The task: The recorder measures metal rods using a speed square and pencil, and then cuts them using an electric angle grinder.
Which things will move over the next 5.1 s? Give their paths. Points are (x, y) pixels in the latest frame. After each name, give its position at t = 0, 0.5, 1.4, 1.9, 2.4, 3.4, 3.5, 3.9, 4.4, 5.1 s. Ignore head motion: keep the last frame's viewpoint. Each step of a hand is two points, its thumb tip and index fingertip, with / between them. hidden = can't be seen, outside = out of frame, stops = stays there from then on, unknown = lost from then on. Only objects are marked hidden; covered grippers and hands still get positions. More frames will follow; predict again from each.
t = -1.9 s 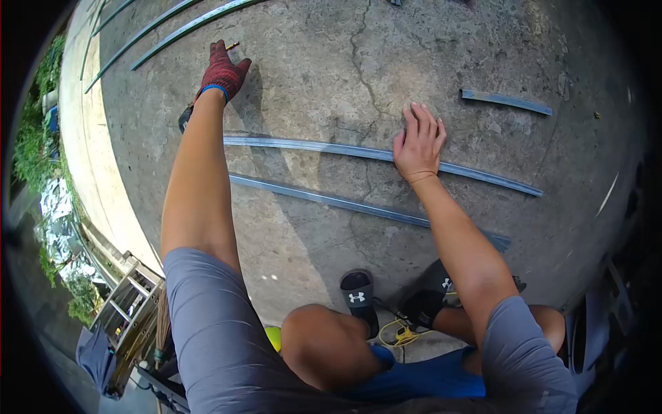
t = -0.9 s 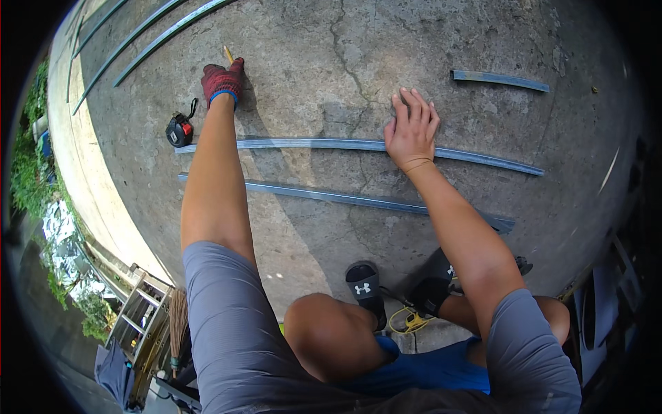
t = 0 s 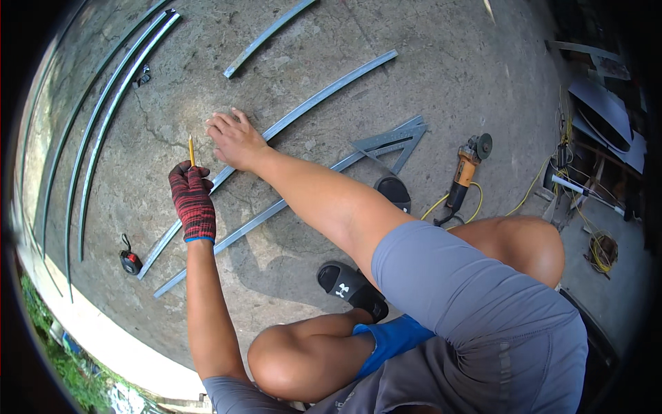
yellow pencil: (191, 152) (321, 72) (397, 137) (423, 163) (404, 140) (407, 142) (406, 139) (401, 140) (398, 136) (401, 134)
metal speed square: (395, 144) (395, 144) (381, 142) (384, 157) (364, 131) (332, 138) stops
long galvanized metal rod: (275, 209) (275, 209) (275, 209) (275, 209) (290, 186) (313, 194) stops
left hand: (193, 167)/(191, 160) (306, 90)/(302, 90) (363, 143)/(357, 133) (409, 140)/(412, 132) (333, 165)/(335, 149) (344, 162)/(343, 153) stops
right hand: (217, 147)/(209, 128) (339, 98)/(309, 83) (436, 149)/(431, 145) (425, 147)/(416, 150) (394, 133)/(392, 139) (399, 138)/(394, 139) (399, 138)/(393, 133) (396, 141)/(390, 131) (393, 138)/(388, 134) (406, 138)/(399, 127)

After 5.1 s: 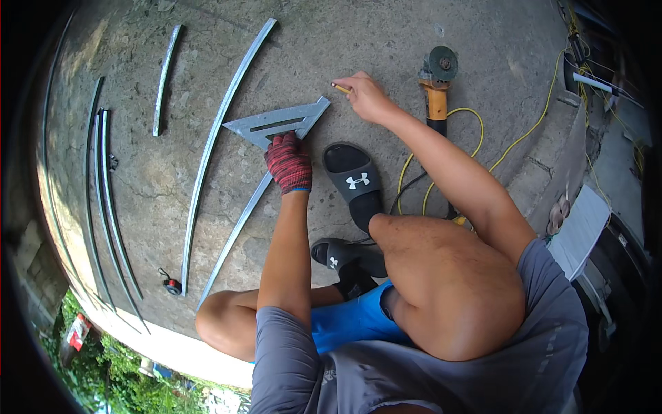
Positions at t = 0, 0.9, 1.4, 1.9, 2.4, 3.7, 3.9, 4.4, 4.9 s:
yellow pencil: (342, 89) (328, 99) (327, 84) (341, 88) (335, 89) hidden hidden (314, 58) (290, 52)
metal speed square: (274, 125) (275, 127) (279, 124) (278, 124) (278, 123) (229, 154) (224, 154) (237, 118) (233, 122)
long galvanized metal rod: (208, 150) (208, 150) (208, 150) (208, 150) (208, 150) (214, 180) (213, 198) (221, 196) (221, 196)
left hand: (299, 143)/(293, 133) (300, 143)/(293, 136) (301, 143)/(294, 134) (300, 141)/(294, 134) (300, 141)/(293, 133) (258, 165)/(252, 165) (251, 167)/(244, 166) (260, 135)/(251, 129) (253, 137)/(247, 129)
right hand: (349, 91)/(338, 83) (332, 104)/(324, 95) (322, 89)/(324, 85) (337, 93)/(339, 90) (332, 92)/(334, 87) (262, 83)/(259, 84) (256, 99)/(248, 95) (312, 62)/(304, 61) (283, 54)/(285, 66)

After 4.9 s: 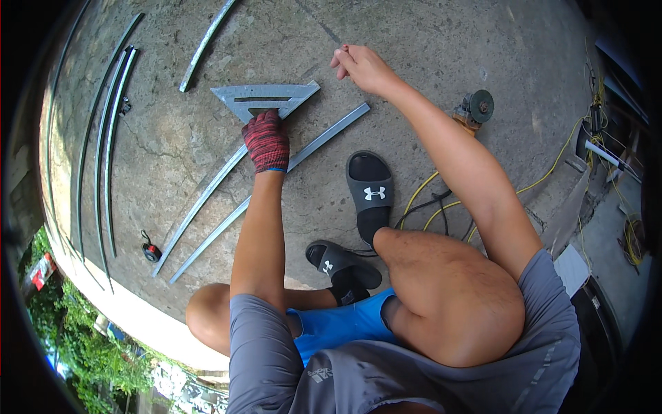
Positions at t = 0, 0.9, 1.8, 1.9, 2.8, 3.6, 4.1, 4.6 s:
yellow pencil: (346, 50) (335, 74) (329, 81) (330, 81) (333, 69) (338, 74) (338, 73) (385, 61)
metal speed square: (265, 100) (277, 100) stops
left hand: (281, 122)/(276, 112) (292, 122)/(287, 110) (291, 123)/(289, 111) (292, 122)/(290, 111) (295, 120)/(294, 108) (297, 120)/(294, 110) (297, 120)/(295, 108) (293, 123)/(289, 113)
right hand: (340, 50)/(337, 62) (339, 79)/(338, 76) (338, 91)/(335, 85) (339, 91)/(336, 85) (330, 74)/(333, 71) (337, 78)/(337, 75) (335, 77)/(337, 73) (380, 69)/(383, 72)

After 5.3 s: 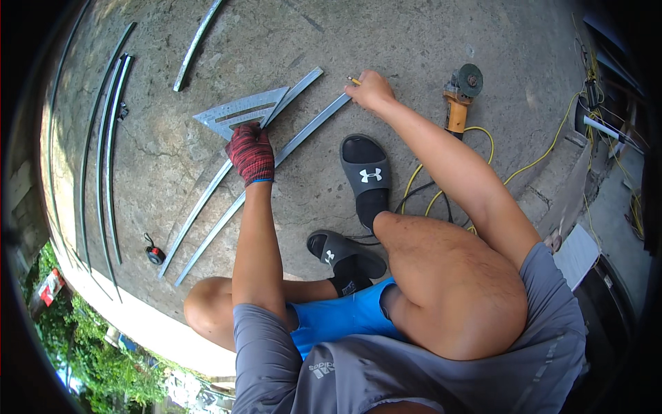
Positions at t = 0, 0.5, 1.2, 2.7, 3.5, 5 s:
yellow pencil: (356, 81) (360, 81) (369, 62) (405, 27) (322, 82) (321, 66)
metal speed square: (246, 112) (246, 120) (257, 114) (348, 14) (283, 137) (308, 111)
long galvanized metal rod: (246, 195) (246, 194) (255, 183) stops
left hand: (264, 132)/(256, 127) (267, 135)/(260, 136) (280, 133)/(272, 131) (264, 124)/(261, 110) (277, 95)/(290, 93) (287, 112)/(288, 89)
right hand: (345, 89)/(359, 86) (345, 91)/(356, 86) (357, 78)/(358, 67) (384, 32)/(380, 29) (319, 83)/(310, 79) (326, 73)/(324, 67)

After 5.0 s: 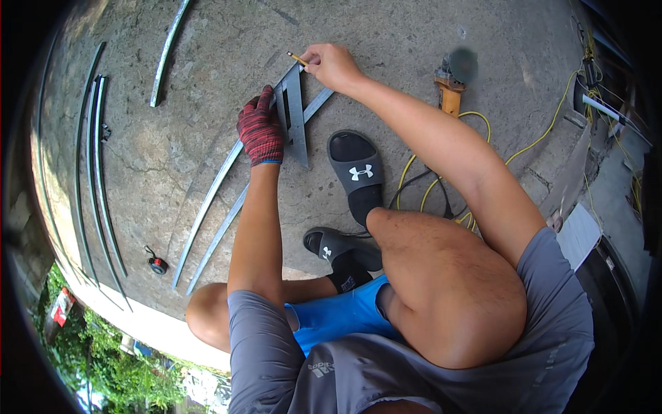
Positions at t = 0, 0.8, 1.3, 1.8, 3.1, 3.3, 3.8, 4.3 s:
yellow pencil: (300, 60) (296, 64) (296, 63) (307, 60) (307, 72) (303, 86) (358, 54) (359, 77)
metal speed square: (292, 109) (288, 114) (289, 115) (288, 115) (291, 114) (289, 113) (286, 115) (316, 129)
left hand: (270, 111)/(269, 88) (267, 111)/(268, 89) (267, 109)/(269, 87) (266, 109)/(268, 88) (269, 108)/(270, 87) (268, 109)/(269, 88) (263, 108)/(264, 90) (291, 129)/(297, 105)
right hand: (306, 67)/(303, 60) (302, 71)/(299, 65) (303, 70)/(301, 62) (302, 65)/(307, 61) (306, 74)/(309, 66) (306, 89)/(310, 81) (355, 58)/(357, 52) (356, 77)/(360, 74)

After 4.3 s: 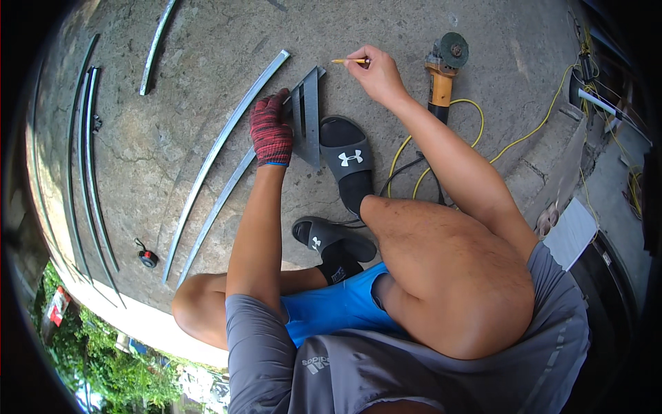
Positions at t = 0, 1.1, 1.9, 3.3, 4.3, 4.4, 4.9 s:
yellow pencil: (350, 61) (331, 50) (308, 57) (323, 59) (318, 65) (317, 65) (316, 71)
left hand: (280, 114)/(286, 90) (273, 106)/(276, 79) (277, 101)/(278, 73) stops
right hand: (346, 61)/(351, 59) (329, 54)/(332, 50) (313, 63)/(313, 57) (318, 62)/(327, 58) (317, 70)/(326, 65) (316, 69)/(325, 63) (315, 77)/(324, 71)

